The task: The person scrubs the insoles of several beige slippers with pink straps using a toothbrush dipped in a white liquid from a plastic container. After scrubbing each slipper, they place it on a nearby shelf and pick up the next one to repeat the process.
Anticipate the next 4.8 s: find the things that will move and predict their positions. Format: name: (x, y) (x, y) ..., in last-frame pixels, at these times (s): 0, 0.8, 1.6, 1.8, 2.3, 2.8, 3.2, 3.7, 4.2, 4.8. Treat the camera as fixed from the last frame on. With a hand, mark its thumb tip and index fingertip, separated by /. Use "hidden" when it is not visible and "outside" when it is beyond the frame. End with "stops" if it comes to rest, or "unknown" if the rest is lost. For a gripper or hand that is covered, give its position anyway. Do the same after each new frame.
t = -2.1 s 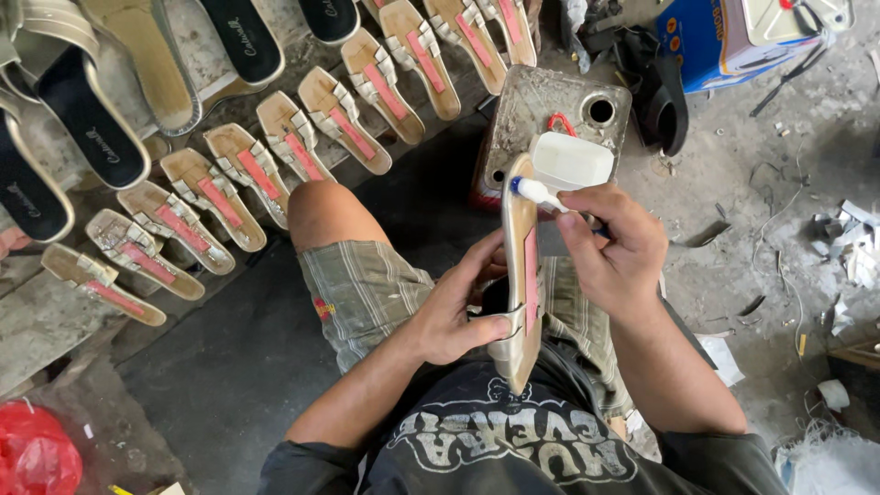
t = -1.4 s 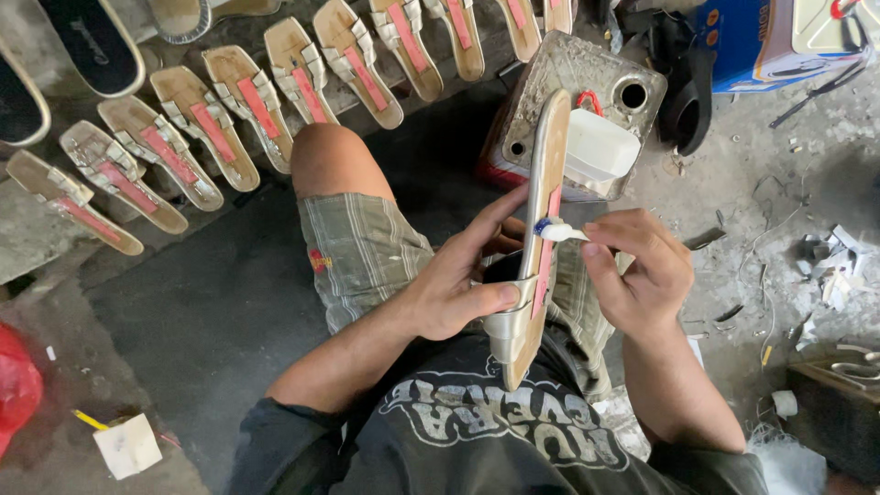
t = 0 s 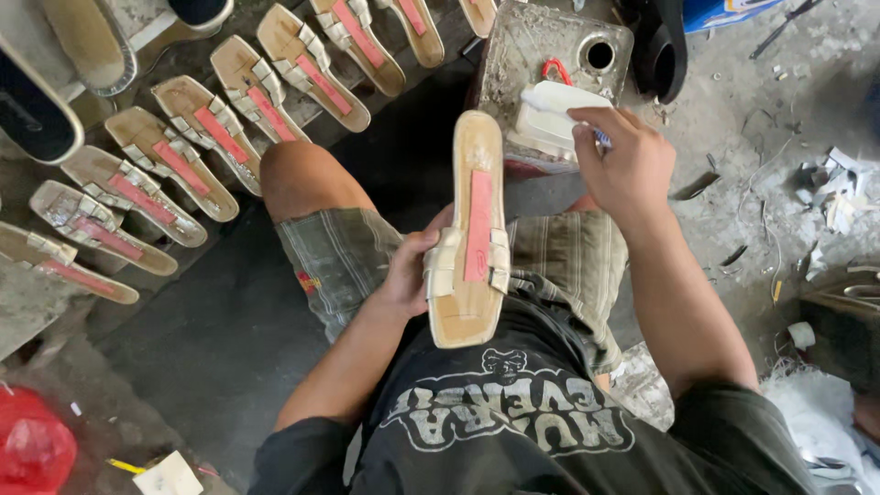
blue and white toothbrush: (583, 125) (556, 219) (525, 271) (528, 254) (532, 262) (542, 214) (538, 223) (504, 156) (379, 181) (456, 161)
beige slipper with pink strip: (470, 231) (473, 205) (486, 206) (490, 206) (486, 212) (488, 235) (455, 226) (441, 212) (361, 221) (36, 280)
left hand: (432, 231)/(478, 200) (446, 214)/(460, 181) (458, 221)/(469, 184) (458, 220)/(473, 185) (460, 220)/(476, 187) (458, 227)/(490, 207) (497, 281)/(438, 179) (446, 365)/(441, 289) (302, 308)/(190, 248) (60, 276)/outside
right hand: (580, 133)/(575, 122) (563, 227)/(557, 213) (530, 266)/(531, 261) (534, 258)/(533, 252) (542, 261)/(535, 250) (556, 224)/(553, 209) (551, 208)/(524, 189) (498, 180)/(479, 156) (372, 197)/(359, 178) (435, 168)/(451, 171)

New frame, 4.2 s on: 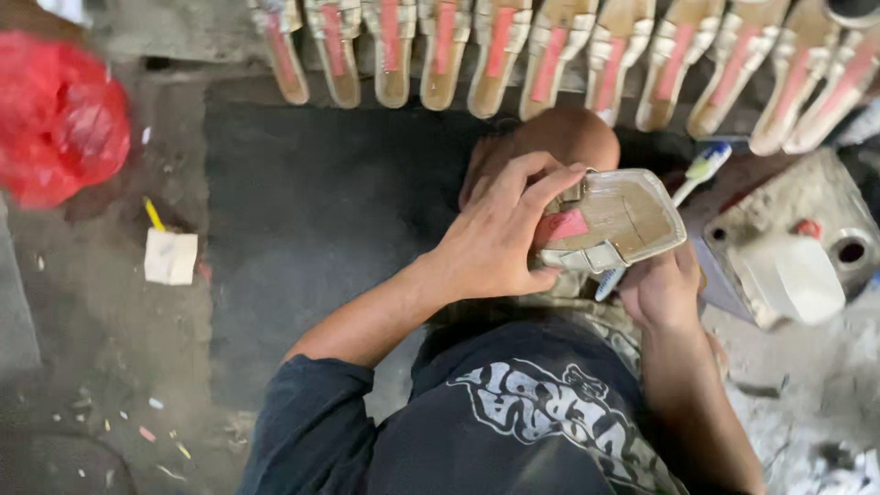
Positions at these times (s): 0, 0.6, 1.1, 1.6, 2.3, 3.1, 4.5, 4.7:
blue and white toothbrush: (667, 213) (688, 235) (686, 259) (679, 248) (694, 204) (670, 269) (692, 291) (677, 308)
beige slipper with pink strip: (594, 223) (218, 24) (221, 19) (211, 7) (207, 43) stops
left hand: (549, 268)/(566, 163) (252, 41)/outside (248, 2)/outside outside outside (32, 116)/(28, 100) outside outside
right hand: (652, 221)/(641, 194) (665, 226)/(665, 236) (656, 244)/(645, 266) (643, 228)/(644, 243) (621, 181)/(620, 180) (641, 260)/(648, 263) (660, 279)/(666, 285) (646, 299)/(654, 306)

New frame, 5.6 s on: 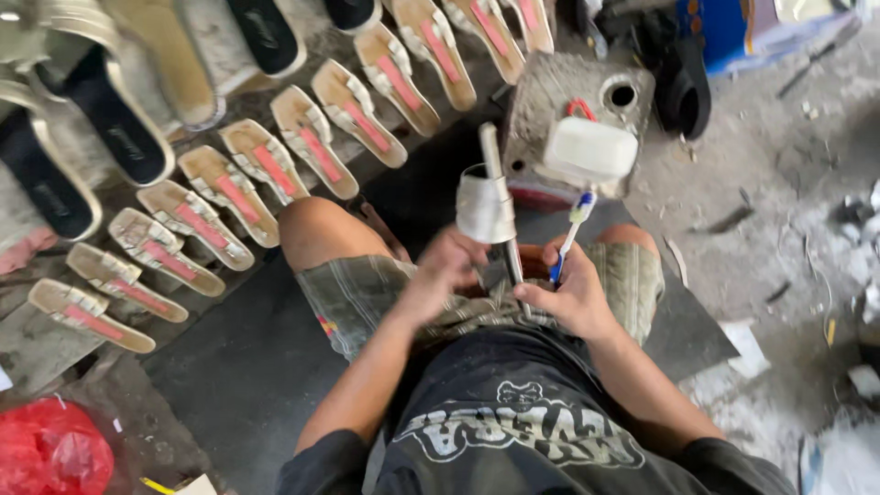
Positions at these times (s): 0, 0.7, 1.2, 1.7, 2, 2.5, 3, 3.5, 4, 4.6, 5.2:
blue and white toothbrush: (571, 237) (601, 231) (620, 227) (550, 275) (556, 281) (559, 305) (567, 295) (580, 306) (575, 307) (585, 291) (601, 306)
beige slipper with pink strip and black insole: (495, 213) (483, 260) (493, 238) (513, 242) (515, 244) (516, 244) (536, 271) (541, 279) (541, 281) (556, 320) (559, 332)
left hand: (459, 252)/(475, 233) (491, 297)/(454, 232) (514, 291)/(473, 238) (528, 301)/(498, 264) (528, 303)/(496, 269) (528, 304)/(497, 264) (535, 326)/(513, 265) (541, 337)/(519, 255) (543, 345)/(515, 243) (542, 357)/(534, 250) (541, 353)/(541, 253)
right hand: (521, 287)/(548, 261) (605, 168)/(600, 160) (630, 237)/(621, 222) (559, 281)/(554, 270) (568, 282)/(561, 272) (565, 303)/(557, 296) (574, 295)/(570, 286) (583, 302)/(583, 297) (581, 303)/(578, 296) (593, 290)/(594, 285) (612, 296)/(610, 293)

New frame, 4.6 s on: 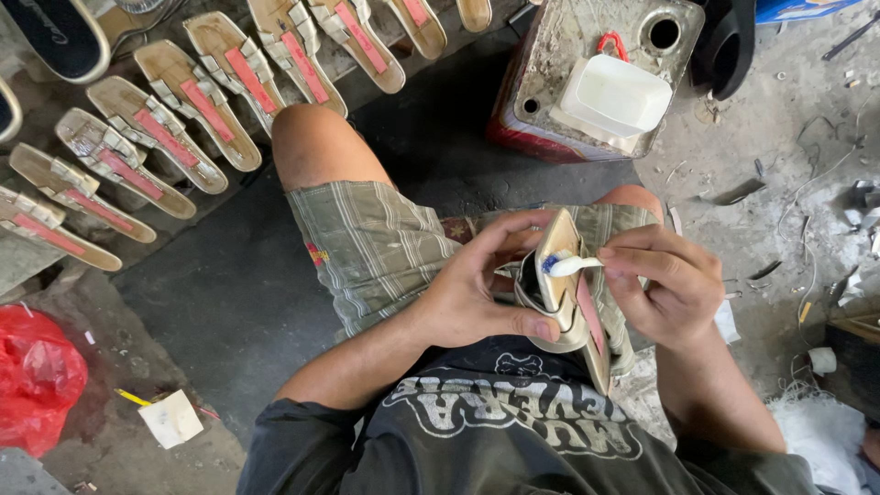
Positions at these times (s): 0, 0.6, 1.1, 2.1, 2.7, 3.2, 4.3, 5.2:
blue and white toothbrush: (601, 261) (618, 280) (617, 252) hidden (645, 168) (581, 244) (586, 267) (585, 269)
beige slipper with pink strip and black insole: (571, 296) (573, 310) (574, 312) (497, 270) (505, 258) (535, 281) (538, 290) (537, 296)
left hand: (547, 332)/(550, 211) (547, 329)/(557, 215) (548, 335)/(557, 221) (457, 219)/(492, 214) (475, 217)/(474, 171) (516, 266)/(509, 187) (509, 260)/(498, 183) (502, 260)/(493, 188)
right hand: (610, 261)/(613, 255) (631, 270)/(631, 267) (634, 246)/(629, 238) (654, 113)/(649, 102) (650, 178)/(644, 168) (583, 244)/(583, 232) (595, 269)/(592, 256) (591, 267)/(593, 260)

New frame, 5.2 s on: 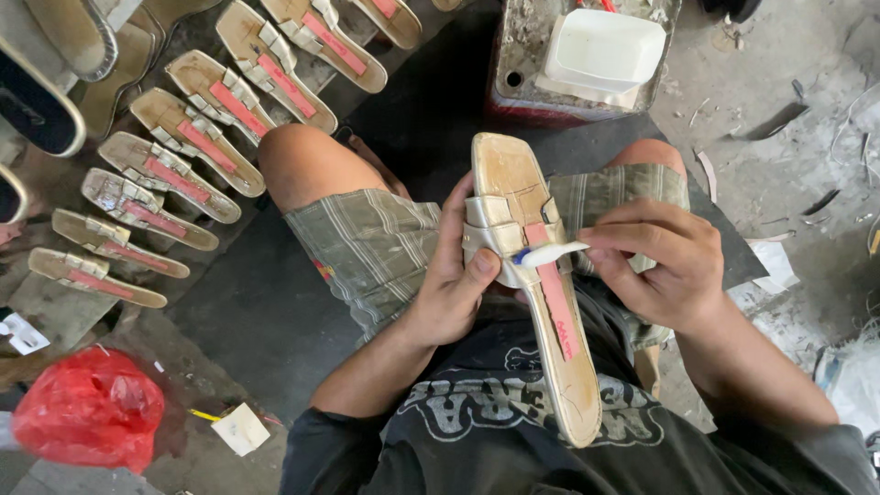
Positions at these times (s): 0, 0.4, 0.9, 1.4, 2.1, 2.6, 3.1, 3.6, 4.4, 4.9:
blue and white toothbrush: (584, 246) (592, 271) (567, 258) (688, 44) (588, 220) (580, 217) (587, 221) (595, 248) (648, 43) (560, 222)
beige slipper with pink strip and black insole: (533, 283) (532, 285) (495, 265) (503, 258) (517, 229) (518, 231) (520, 231) (506, 213) (470, 160) (484, 148)
left hand: (487, 252)/(476, 172) (484, 254)/(473, 173) (445, 230)/(452, 157) (470, 221)/(466, 168) (488, 202)/(449, 131) (493, 208)/(451, 134) (493, 212)/(451, 136) (477, 194)/(427, 122) (430, 149)/(468, 135) (449, 138)/(459, 111)
right hand: (592, 243)/(592, 236) (601, 265)/(594, 253) (576, 259)/(567, 248) (631, 46)/(630, 41) (592, 223)/(588, 208) (590, 221)/(584, 207) (593, 220)/(591, 207) (599, 245)/(600, 235) (660, 51)/(663, 55) (565, 231)/(555, 216)

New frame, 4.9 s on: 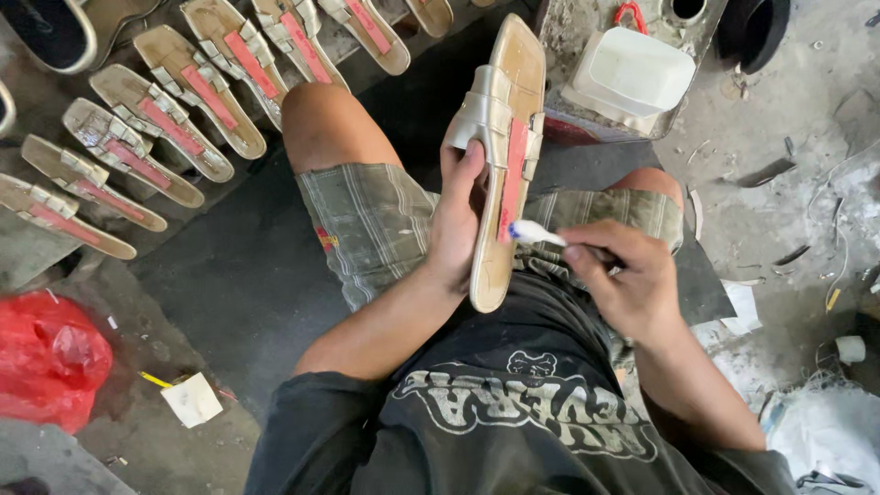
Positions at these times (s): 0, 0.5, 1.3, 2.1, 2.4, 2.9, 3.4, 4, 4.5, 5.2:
blue and white toothbrush: (569, 243) (544, 276) (548, 260) (648, 242) (684, 115) (645, 169) (610, 216) (574, 253) (593, 227) (618, 194)
beige slipper with pink strip and black insole: (505, 162) (493, 155) (506, 157) (567, 163) (537, 148) (471, 157) (513, 179) (524, 184) (547, 190) (571, 214)
left hand: (472, 148)/(483, 123) (458, 139)/(472, 114) (466, 132)/(484, 108) (552, 220)/(502, 136) (547, 205)/(508, 138) (507, 203)/(474, 137) (525, 189)/(503, 167) (532, 197)/(513, 165) (546, 243)/(536, 160) (561, 304)/(555, 177)
right hand: (573, 253)/(566, 238) (549, 269)/(549, 262) (553, 260)/(553, 252) (604, 196)/(640, 197) (666, 134)/(683, 111) (659, 75)/(654, 71) (618, 233)/(613, 211) (573, 258)/(576, 246) (592, 236)/(596, 223) (620, 199)/(627, 187)

